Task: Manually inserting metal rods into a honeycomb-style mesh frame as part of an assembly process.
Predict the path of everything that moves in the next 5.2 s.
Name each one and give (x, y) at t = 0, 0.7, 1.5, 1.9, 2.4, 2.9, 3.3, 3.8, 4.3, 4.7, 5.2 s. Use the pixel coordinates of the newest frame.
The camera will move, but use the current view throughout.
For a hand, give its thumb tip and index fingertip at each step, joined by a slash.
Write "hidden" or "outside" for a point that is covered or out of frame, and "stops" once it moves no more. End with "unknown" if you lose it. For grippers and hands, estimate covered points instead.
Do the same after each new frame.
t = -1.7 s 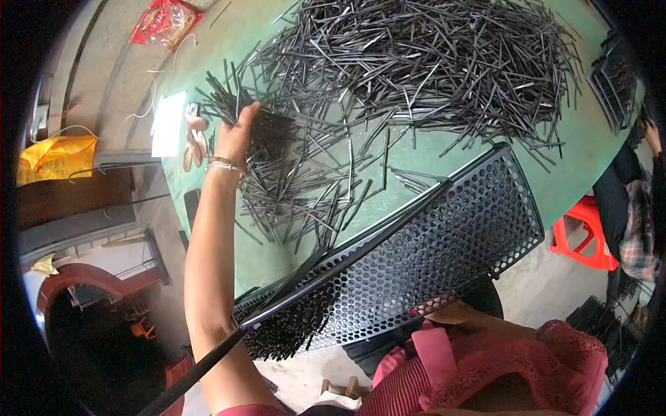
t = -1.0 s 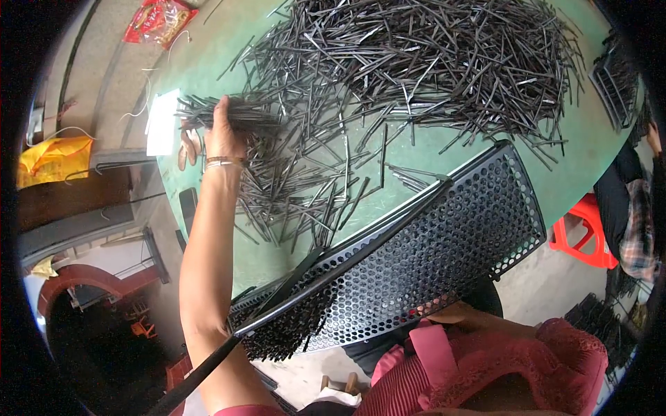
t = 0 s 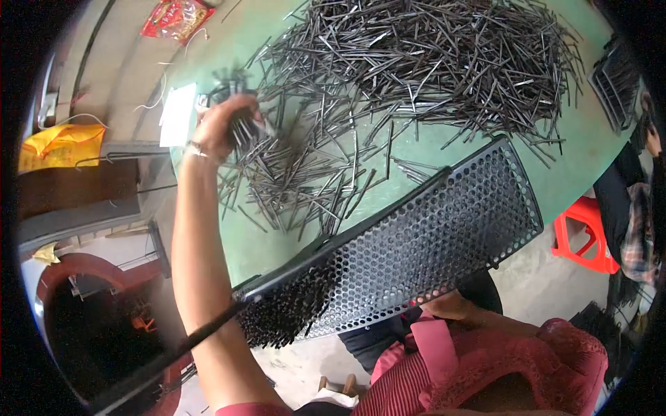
bundle of thin dark metal rods: (235, 110) (151, 262) (382, 357) (384, 336) (392, 333) (388, 332) (390, 331) (391, 330) (391, 332) (389, 331) (382, 333)
few thin dark metal rods: hidden hidden (371, 333) (378, 272) (333, 261) (335, 243) (331, 247) (330, 248) hidden hidden hidden
left hand: (248, 94)/(252, 103) (140, 237)/(148, 237) (393, 363)/(398, 339) (391, 339)/(396, 312) (392, 328)/(403, 307) (384, 327)/(397, 310) (387, 327)/(400, 304) (386, 324)/(396, 313) (387, 323)/(404, 319) (398, 332)/(399, 315) (390, 335)/(391, 316)
right hand: (417, 300)/(416, 287) (410, 307)/(406, 302) (377, 330)/(369, 320) (371, 270)/(366, 249) (322, 255)/(314, 238) (321, 234)/(315, 216) (318, 238)/(311, 220) (320, 238)/(314, 222) (324, 248)/(312, 240) (325, 246)/(313, 235) (351, 280)/(345, 257)

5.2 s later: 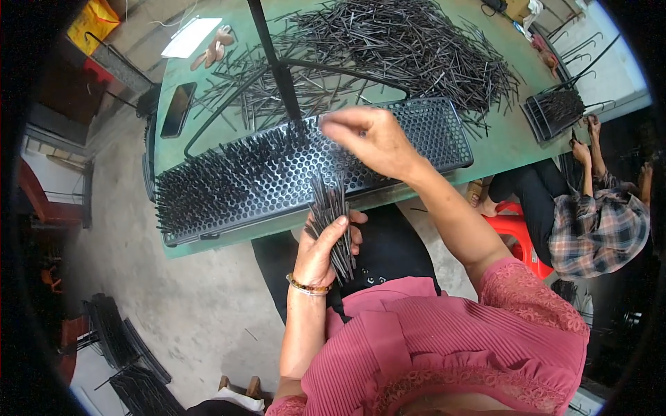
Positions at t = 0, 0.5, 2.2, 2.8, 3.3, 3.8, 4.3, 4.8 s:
bundle of thin dark metal rods: (333, 224) (341, 224) (347, 234) (347, 233) (344, 226) (340, 227) (336, 226) (348, 220)
few thin dark metal rods: hidden (335, 171) (310, 121) (318, 116) (323, 105) hidden hidden hidden
left hand: (344, 219)/(344, 207) (357, 222)/(356, 209) (358, 227)/(362, 210) (356, 224)/(363, 207) (351, 218)/(354, 203) (350, 218)/(355, 208) (344, 215)/(342, 201) (354, 209)/(355, 199)
right hand: (329, 133)/(326, 122) (334, 148)/(330, 150) (314, 114)/(314, 104) (325, 116)/(325, 109) (322, 112)/(320, 82) (308, 128)/(301, 111) (337, 182)/(337, 175) (351, 167)/(349, 170)

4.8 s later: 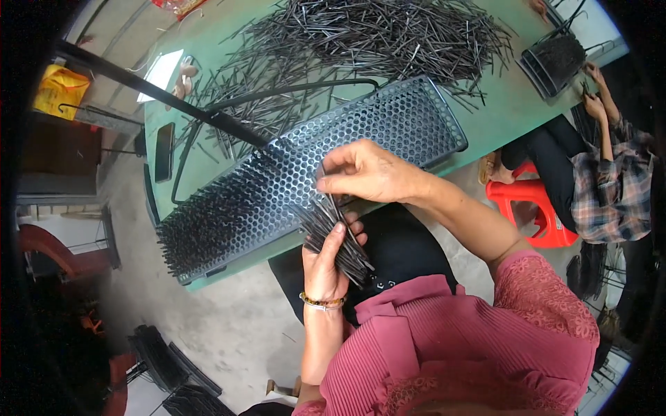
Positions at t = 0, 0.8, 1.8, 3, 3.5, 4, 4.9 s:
bundle of thin dark metal rods: (335, 237) (322, 247) (338, 246) stops
few thin dark metal rods: (327, 189) (310, 201) (313, 147) (298, 125) (295, 124) (274, 113) hidden
left hand: (338, 227)/(340, 213) (318, 232)/(327, 214) (336, 224)/(345, 212) (338, 233)/(344, 216) (339, 233)/(345, 218) stops
right hand: (321, 187)/(323, 188) (309, 206)/(308, 204) (323, 133)/(317, 119) (305, 109)/(296, 98) (303, 108)/(296, 99) (294, 123)/(278, 109) (296, 123)/(292, 114)

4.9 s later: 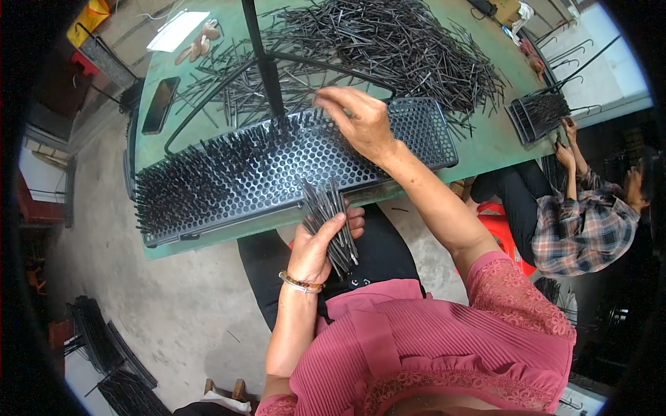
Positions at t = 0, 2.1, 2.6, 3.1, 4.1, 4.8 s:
right hand: (324, 103)/(323, 94) (338, 85)/(345, 79) (332, 102)/(336, 84) (334, 104)/(338, 91) (331, 103)/(330, 89) (335, 180)/(333, 180)

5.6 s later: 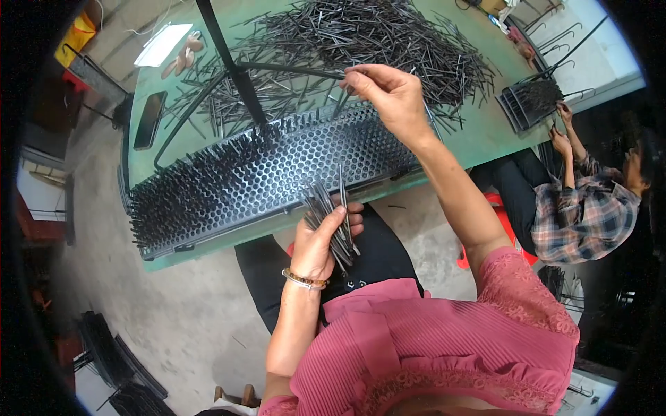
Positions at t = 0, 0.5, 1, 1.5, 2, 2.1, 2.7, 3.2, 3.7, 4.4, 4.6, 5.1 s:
bundle of thin dark metal rods: (330, 220) (332, 224) (333, 225) (326, 222) (337, 220) (341, 218) (338, 217) (332, 217) (339, 210) stops
few thin dark metal rods: hidden hidden hidden hidden (348, 115) (352, 101) (335, 97) hidden hidden hidden hidden hidden
left hand: (341, 207)/(346, 198) (344, 213)/(346, 204) (345, 214)/(346, 204) (340, 210)/(341, 200) (353, 208)/(355, 196) (354, 205)/(357, 196) (349, 210)/(351, 199) (348, 209)/(348, 196) (355, 205)/(355, 192) stops
right hand: (353, 78)/(348, 74) (346, 82)/(342, 76) (335, 96)/(333, 87) (336, 126)/(333, 117) (348, 112)/(348, 90) (352, 95)/(358, 67) (344, 98)/(344, 70) (344, 125)/(342, 113) (351, 145)/(344, 148) (349, 97)/(350, 84) (348, 101)/(348, 87) (344, 150)/(342, 142)

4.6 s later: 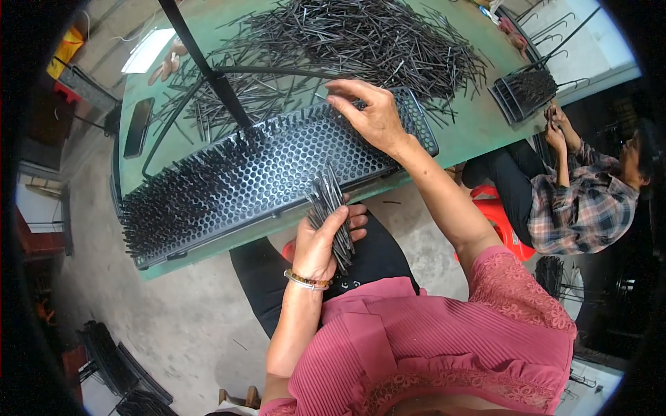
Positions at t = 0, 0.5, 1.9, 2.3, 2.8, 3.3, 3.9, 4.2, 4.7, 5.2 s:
few thin dark metal rods: hidden hidden hidden hidden hidden (368, 125) (363, 91) hidden hidden hidden
left hand: (343, 207)/(348, 199) (342, 206)/(344, 194) (342, 202)/(347, 193) (342, 206)/(346, 196) (344, 201)/(348, 190) (348, 199)/(354, 191) (348, 202)/(358, 197) (350, 202)/(357, 196) (347, 198)/(353, 190) (356, 203)/(361, 193)
right hand: (333, 100)/(332, 86) (330, 152)/(328, 143) (351, 80)/(356, 72) (344, 92)/(345, 82) (341, 151)/(334, 148) (372, 103)/(367, 92) (362, 80)/(363, 61) (359, 90)/(358, 76) (347, 151)/(342, 144) (363, 142)/(354, 144)

